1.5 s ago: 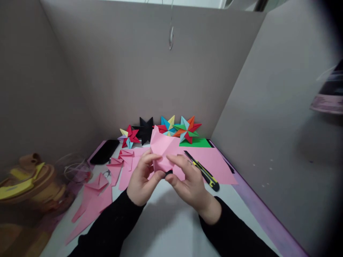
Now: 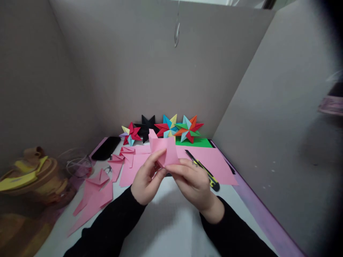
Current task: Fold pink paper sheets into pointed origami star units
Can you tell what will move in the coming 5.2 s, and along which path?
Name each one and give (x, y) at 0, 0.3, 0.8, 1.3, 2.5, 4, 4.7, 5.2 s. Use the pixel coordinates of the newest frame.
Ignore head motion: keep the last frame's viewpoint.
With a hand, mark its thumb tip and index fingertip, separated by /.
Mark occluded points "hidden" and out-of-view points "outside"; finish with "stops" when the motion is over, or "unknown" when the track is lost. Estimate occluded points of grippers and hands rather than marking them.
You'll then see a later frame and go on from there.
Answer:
folded pink origami unit: (164, 151) (165, 152) (166, 153) (166, 153) (167, 152) (172, 160) (168, 159) (165, 164)
left hand: (165, 170)/(164, 150) (165, 172)/(168, 150) (165, 175)/(170, 150) (170, 175)/(170, 151) (167, 169)/(171, 160) (165, 168)/(170, 165) (164, 167)/(169, 167) (165, 169)/(170, 170)
right hand: (175, 170)/(166, 170) (173, 169)/(164, 169) (170, 168)/(165, 172) (171, 169)/(165, 165) (170, 168)/(168, 169) (173, 168)/(171, 170) (174, 169)/(169, 164) (173, 170)/(170, 172)

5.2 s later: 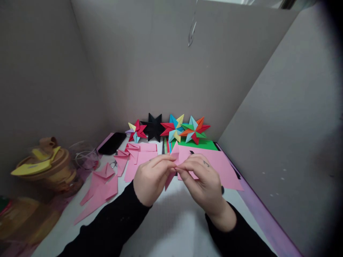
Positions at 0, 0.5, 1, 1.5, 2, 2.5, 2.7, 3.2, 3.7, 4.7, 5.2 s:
folded pink origami unit: (173, 163) (180, 158) (182, 156) (181, 163) (183, 164) (182, 167) (181, 169) (171, 155) (175, 154) (179, 152) (175, 158)
left hand: (173, 167)/(178, 169) (173, 166)/(176, 164) (173, 167)/(173, 163) (173, 165)/(171, 161) (175, 167)/(173, 169) (173, 168)/(173, 174) (176, 167)/(174, 175) (161, 155)/(160, 161) (168, 158)/(166, 166) (171, 161)/(171, 161) (168, 163)/(172, 160)
right hand: (180, 169)/(177, 171) (184, 165)/(181, 169) (182, 165)/(178, 167) (180, 159)/(194, 138) (178, 164)/(180, 155) (177, 165)/(188, 141) (178, 161)/(187, 141) (178, 160)/(186, 143) (170, 163)/(173, 169) (174, 160)/(174, 164) (178, 160)/(179, 156)

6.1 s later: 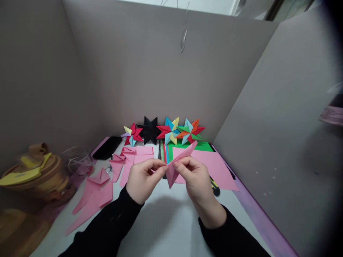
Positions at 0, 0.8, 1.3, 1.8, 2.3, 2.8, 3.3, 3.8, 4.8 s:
folded pink origami unit: (175, 163) (174, 170) (173, 172) (172, 174) (169, 179) (166, 173) (170, 162) (162, 154) (154, 150)
left hand: (167, 167)/(167, 169) (170, 168)/(170, 169) (169, 168)/(171, 169) (166, 165)/(167, 170) (167, 168)/(167, 175) (163, 162)/(162, 169) (164, 163)/(163, 169) (157, 157)/(156, 162) (154, 153)/(149, 160)
right hand: (175, 162)/(176, 168) (176, 164)/(178, 168) (175, 168)/(174, 171) (172, 166)/(177, 156) (176, 161)/(185, 151) (175, 159)/(176, 156) (164, 168)/(166, 168) (174, 160)/(180, 154) (175, 159)/(174, 156)

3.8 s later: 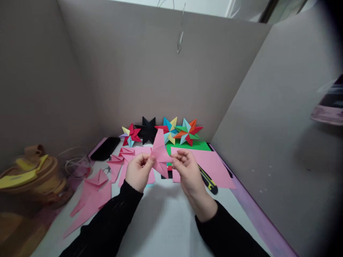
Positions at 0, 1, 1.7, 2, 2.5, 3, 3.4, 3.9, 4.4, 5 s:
folded pink origami unit: (160, 153) (152, 150) (162, 155) (156, 162) (159, 171) (159, 178) (154, 185) (155, 176) (153, 164) (157, 192)
left hand: (155, 157)/(154, 162) (152, 153)/(147, 161) (148, 152)/(143, 159) (149, 152)/(148, 149) (162, 164)/(158, 172) (159, 168)/(154, 168) (152, 158)/(148, 162) (161, 169)/(149, 173) (154, 156)/(148, 163) (153, 181)/(152, 189)
right hand: (171, 159)/(178, 153) (173, 158)/(172, 156) (165, 162)/(170, 171) (162, 167)/(168, 172) (163, 166)/(169, 172) (162, 169)/(168, 174) (160, 179)/(163, 183) (164, 168)/(169, 173) (155, 176)/(161, 182) (154, 176)/(160, 181)

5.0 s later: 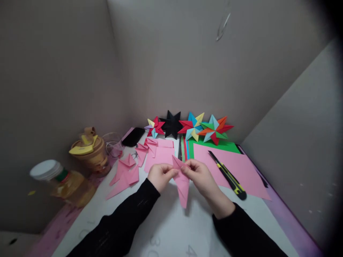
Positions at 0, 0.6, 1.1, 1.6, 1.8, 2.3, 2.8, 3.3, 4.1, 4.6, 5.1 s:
folded pink origami unit: (182, 181) (152, 173) (147, 179) (150, 171) stops
pink square paper sheet: (160, 158) (160, 158) (160, 158) (160, 158) (160, 158) (160, 158) (160, 158) (160, 158) (160, 158) (163, 156) (189, 180)
left hand: (179, 170)/(177, 177) (170, 206)/(168, 206) (173, 213)/(167, 211) (167, 212)/(168, 210) (169, 212)/(166, 210) (166, 208)/(164, 209) (151, 190)/(152, 192) (156, 193)/(161, 179) (160, 197)/(162, 180) (160, 198)/(163, 180) (164, 184)/(162, 171)
right hand: (181, 166)/(186, 172) (161, 167)/(160, 164) (150, 175)/(142, 176) (133, 169)/(129, 163) (140, 160)/(136, 154) (156, 154)/(152, 151) (170, 157)/(167, 150) (172, 197)/(172, 174) (167, 156)/(172, 143) (171, 153)/(174, 143) (196, 171)/(198, 164)

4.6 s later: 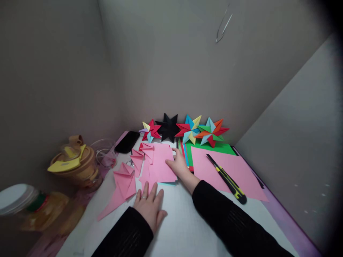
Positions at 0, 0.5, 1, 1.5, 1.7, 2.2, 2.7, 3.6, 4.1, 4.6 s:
pink square paper sheet: (162, 163) (194, 191) (188, 196) (179, 208) (178, 207) (178, 206) (186, 205) (180, 201) (178, 202) (183, 204)
left hand: (161, 212)/(162, 190) (166, 197)/(162, 181) (167, 198)/(154, 178) (196, 236)/(180, 194) (196, 238)/(179, 193) (189, 226)/(182, 201) (178, 209)/(176, 227) (195, 230)/(188, 232) (190, 227)/(185, 223) (175, 206)/(171, 220)
right hand: (170, 159)/(172, 148) (199, 179)/(200, 170) (209, 196)/(196, 176) outside/(184, 188) outside/(185, 188) outside/(185, 187) (199, 209)/(184, 188) (182, 238)/(190, 188) (183, 243)/(189, 187) unknown

